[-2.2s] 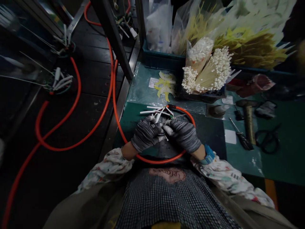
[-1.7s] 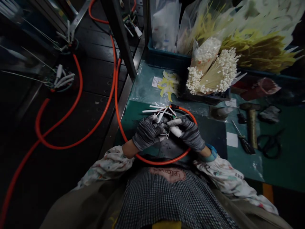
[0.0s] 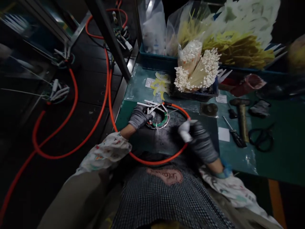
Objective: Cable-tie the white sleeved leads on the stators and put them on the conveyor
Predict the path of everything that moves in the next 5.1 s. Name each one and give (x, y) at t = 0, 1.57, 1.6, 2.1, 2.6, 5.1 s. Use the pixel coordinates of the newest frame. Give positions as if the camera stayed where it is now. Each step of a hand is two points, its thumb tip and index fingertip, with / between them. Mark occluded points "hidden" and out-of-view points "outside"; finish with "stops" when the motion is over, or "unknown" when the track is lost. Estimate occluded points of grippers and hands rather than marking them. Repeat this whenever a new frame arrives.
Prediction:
stator with white sleeved leads and orange cable: (158, 116) (171, 122) (171, 122) (172, 119) (168, 121) hidden
left hand: (154, 115)/(154, 107) (175, 115)/(176, 108) (175, 115)/(176, 107) (174, 110)/(173, 106) (166, 114)/(169, 105) unknown
right hand: (184, 130)/(186, 124) (180, 132)/(180, 127) (180, 131)/(180, 126) (186, 131)/(183, 126) (217, 105)/(223, 97) unknown

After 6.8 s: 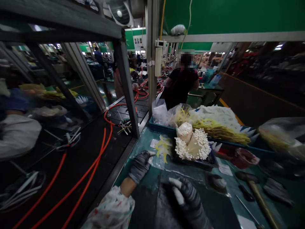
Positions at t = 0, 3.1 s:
stator with white sleeved leads and orange cable: (125, 127) (109, 140)
left hand: (149, 157)/(155, 155) (104, 145)/(110, 141)
right hand: (177, 188)/(169, 182) (168, 196)/(161, 190)

